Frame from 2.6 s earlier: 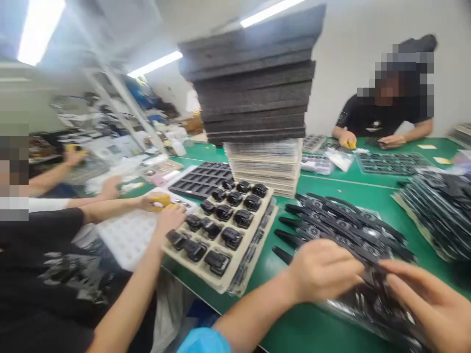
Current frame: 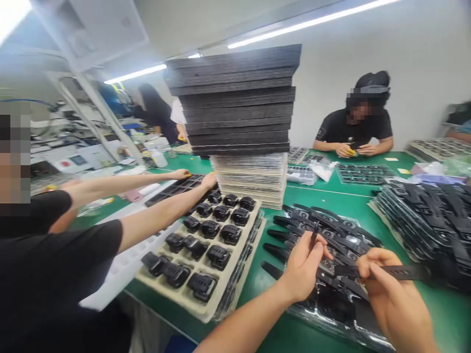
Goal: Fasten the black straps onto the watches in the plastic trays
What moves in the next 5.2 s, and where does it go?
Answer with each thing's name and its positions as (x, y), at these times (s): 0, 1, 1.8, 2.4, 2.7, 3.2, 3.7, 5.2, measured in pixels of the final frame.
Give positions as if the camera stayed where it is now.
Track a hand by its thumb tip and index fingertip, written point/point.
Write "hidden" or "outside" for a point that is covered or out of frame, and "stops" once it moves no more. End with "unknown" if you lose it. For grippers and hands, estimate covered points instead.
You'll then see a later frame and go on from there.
black smartwatch with strap: (346, 272) (361, 285) (350, 285) (351, 288) (352, 307) (359, 310) (366, 304) (338, 279)
left hand: (323, 241)/(327, 248) (355, 293)/(358, 279) (347, 277)/(356, 270) (367, 297)/(368, 281) (362, 287)/(366, 303) (364, 287)/(376, 315) (368, 295)/(376, 329) (336, 265)/(336, 271)
right hand: (370, 265)/(369, 263) (371, 263)/(380, 297) (357, 268)/(352, 295) (368, 277)/(351, 278) (357, 277)/(347, 286) (373, 254)/(369, 270) (386, 250)/(379, 264) (342, 291)/(334, 263)

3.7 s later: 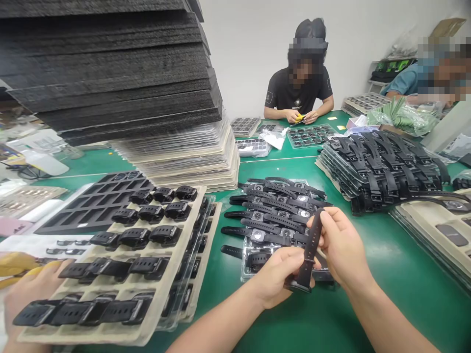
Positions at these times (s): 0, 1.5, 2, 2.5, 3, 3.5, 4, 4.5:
black smartwatch with strap: (306, 260) (282, 248) (303, 243) (300, 238) (303, 235) (302, 236) (304, 242) (300, 242)
left hand: (307, 252)/(316, 275) (275, 237)/(280, 241) (292, 239)/(306, 232) (296, 243)/(299, 235) (296, 244)/(299, 231) (299, 252)/(302, 238) (297, 250)/(299, 235) (298, 249)/(296, 231)
right hand: (319, 207)/(317, 220) (287, 255)/(279, 232) (291, 244)/(291, 244) (306, 231)/(301, 232) (308, 232)/(302, 218) (316, 240)/(306, 237) (320, 237)/(306, 240) (307, 240)/(297, 238)

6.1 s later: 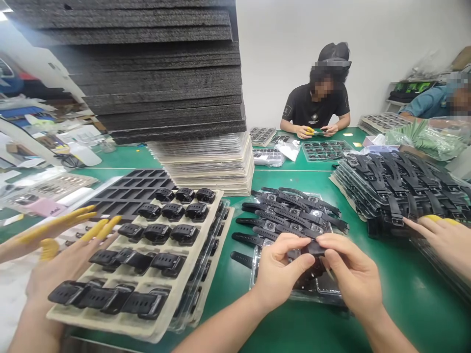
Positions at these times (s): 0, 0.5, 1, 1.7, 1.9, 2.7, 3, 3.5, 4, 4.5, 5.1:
black smartwatch with strap: (314, 253) (310, 253) (320, 263) (328, 283) (327, 282) (333, 281) stops
black smartwatch with strap: hidden hidden hidden (318, 255) (318, 255) (324, 242) (339, 227) (304, 219) (322, 220) (326, 216) (321, 222)
left hand: (314, 257)/(312, 244) (310, 255)/(311, 239) (308, 261)/(315, 256) (286, 246)/(295, 247) (286, 246)/(295, 247) (294, 247)/(304, 249) (302, 216)/(311, 203) (303, 202)/(305, 205) (312, 208)/(311, 221) (319, 225)/(318, 211) (318, 228)/(319, 212)
right hand: (324, 251)/(318, 248) (318, 250)/(308, 238) (309, 255)/(312, 249) (334, 278)/(334, 276) (325, 274)/(324, 271) (360, 248)/(364, 253) (372, 209)/(368, 208) (311, 287)/(296, 288) (326, 203)/(323, 214) (316, 202)/(317, 213) (313, 203)/(315, 212)

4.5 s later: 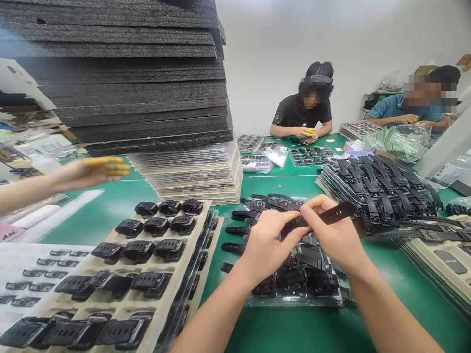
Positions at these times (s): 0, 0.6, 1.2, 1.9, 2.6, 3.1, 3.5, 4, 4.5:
black smartwatch with strap: (308, 222) (304, 227) (303, 236) (308, 239) (320, 256) (321, 247) (325, 248) (325, 234) (333, 236)
left hand: (305, 230)/(304, 216) (304, 233)/(304, 218) (306, 232)/(309, 219) (317, 241)/(323, 226) (321, 239)/(316, 252) (317, 242)/(328, 263) (315, 239)/(317, 265) (313, 245)/(320, 236) (313, 251)/(327, 243)
right hand: (301, 208)/(302, 219) (298, 209)/(301, 217) (324, 221)/(308, 237) (318, 225)/(302, 235) (316, 225)/(317, 233) (322, 191)/(323, 195) (318, 201)/(321, 198) (322, 230)/(316, 232) (333, 230)/(325, 235)

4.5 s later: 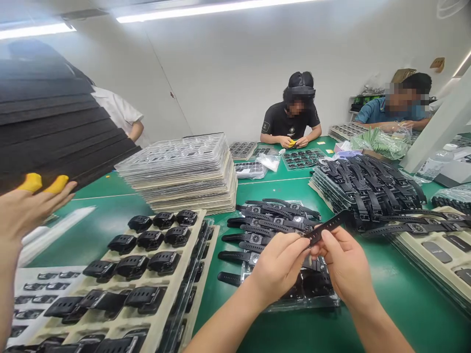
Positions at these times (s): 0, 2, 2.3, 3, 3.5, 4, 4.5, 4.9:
black smartwatch with strap: (316, 235) (301, 259) (290, 259) (295, 259) (285, 257) (285, 256) (282, 255) (287, 257)
left hand: (304, 252)/(315, 243) (304, 275)/(300, 252) (290, 270)/(291, 256) (289, 270)/(292, 255) (285, 265)/(283, 248) (285, 263)/(279, 250) (282, 256)/(281, 246) (285, 263)/(285, 251)
right hand: (321, 230)/(315, 236) (295, 261)/(292, 255) (291, 261)/(285, 256) (302, 251)/(296, 252) (290, 255)/(286, 253) (294, 255)/(287, 251) (292, 259)/(285, 254) (294, 256)/(286, 248)

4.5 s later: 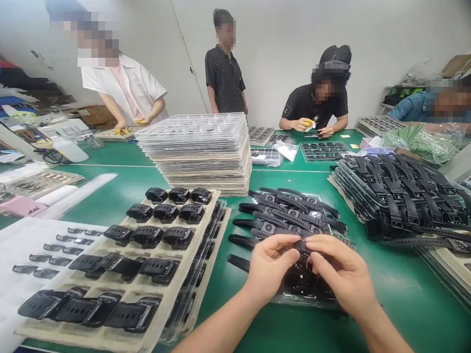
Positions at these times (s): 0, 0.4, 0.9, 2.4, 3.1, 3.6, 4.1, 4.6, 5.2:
black smartwatch with strap: (302, 250) (307, 253) (307, 251) (320, 268) (329, 255) (327, 256) (324, 258) (327, 261) (333, 269)
black smartwatch with strap: hidden hidden hidden hidden (296, 253) (296, 253) (296, 253) (298, 252) (319, 240)
left hand: (304, 252)/(301, 240) (305, 259)/(305, 246) (306, 262)/(304, 246) (300, 270)/(308, 268) (285, 244)/(292, 244) (283, 242)/(289, 245) (285, 244)/(290, 247) (285, 245)/(292, 249) (254, 206)/(273, 206)
right hand: (312, 256)/(305, 249) (315, 254)/(308, 244) (314, 248)/(300, 235) (312, 262)/(312, 259) (324, 246)/(319, 245) (327, 247)/(323, 249) (319, 251)/(315, 249) (295, 248)/(304, 250) (333, 241)/(318, 242)

